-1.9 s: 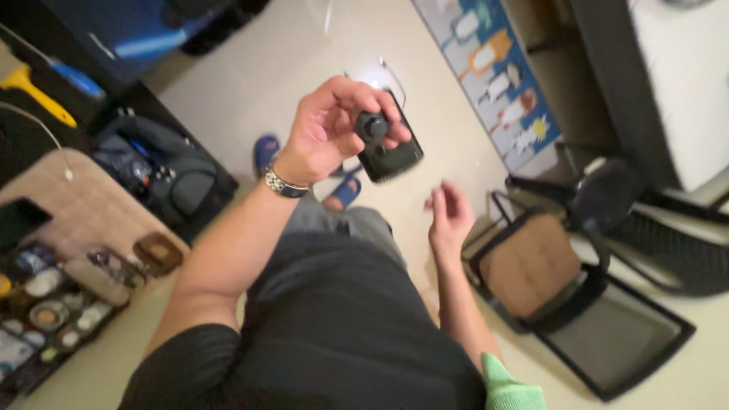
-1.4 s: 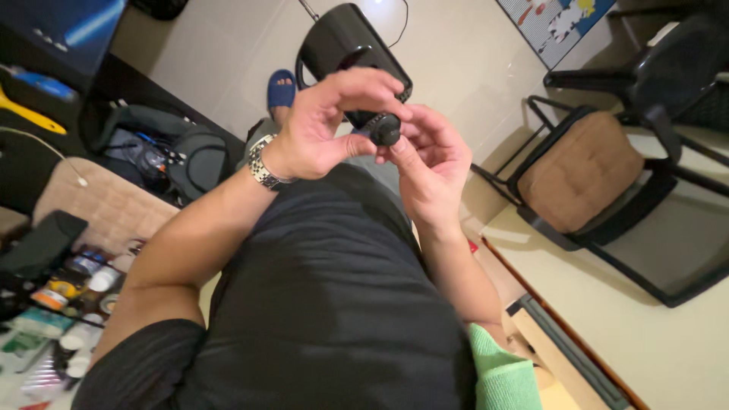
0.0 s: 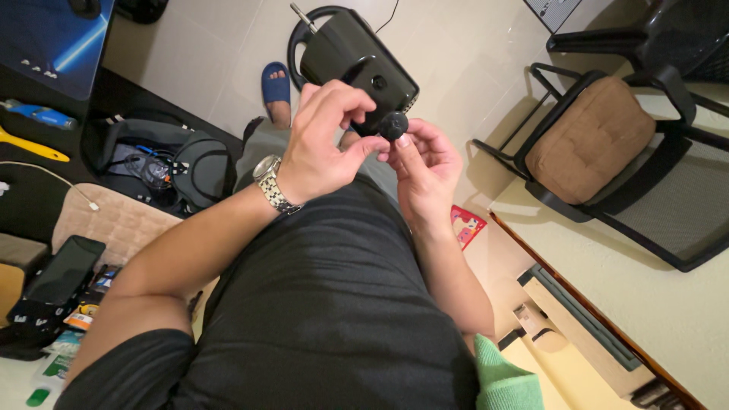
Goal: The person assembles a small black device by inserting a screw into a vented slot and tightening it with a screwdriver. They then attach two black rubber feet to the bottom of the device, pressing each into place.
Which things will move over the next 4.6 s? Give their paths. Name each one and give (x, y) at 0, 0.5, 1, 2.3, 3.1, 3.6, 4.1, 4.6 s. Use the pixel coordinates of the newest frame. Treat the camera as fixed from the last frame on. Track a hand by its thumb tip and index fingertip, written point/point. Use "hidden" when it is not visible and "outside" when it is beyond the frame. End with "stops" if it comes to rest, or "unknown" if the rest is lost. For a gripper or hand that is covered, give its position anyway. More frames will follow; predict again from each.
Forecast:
round black knob: (393, 125) (400, 120) (399, 107) (374, 93) (373, 88) (352, 90) (374, 93) (380, 99)
left hand: (383, 143)/(369, 110) (374, 129)/(361, 118) (389, 118)/(369, 111) (375, 106)/(366, 89) (368, 101)/(364, 84) (339, 91)/(345, 82) (368, 105)/(365, 94) (372, 110)/(371, 96)
right hand: (405, 138)/(405, 123) (408, 133)/(411, 118) (407, 118)/(411, 104) (382, 152)/(439, 81) (345, 147)/(418, 82) (349, 148)/(419, 82) stops

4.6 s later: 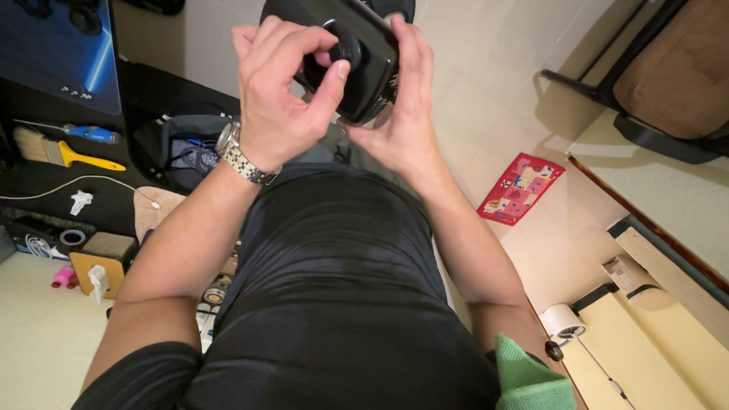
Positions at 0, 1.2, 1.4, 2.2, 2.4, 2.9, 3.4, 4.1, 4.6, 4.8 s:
round black knob: (344, 52) (342, 47) (348, 49) (344, 55) (344, 53) (348, 50) (349, 53) (363, 57) stops
left hand: (338, 69)/(330, 51) (333, 62)/(326, 48) (340, 60)/(332, 52) (345, 67)/(338, 48) (346, 65)/(338, 49) (347, 63)/(339, 50) (346, 61)/(334, 42) (333, 77)/(314, 36) (371, 80)/(351, 42) (371, 78)/(355, 54)
right hand: (340, 113)/(402, 25) (340, 112)/(399, 29) (342, 110)/(402, 29) (340, 108)/(392, 24) (341, 110)/(390, 14) (340, 106)/(394, 21) (346, 117)/(400, 16) (352, 124)/(423, 17) (357, 129)/(431, 30) (357, 129)/(430, 31)

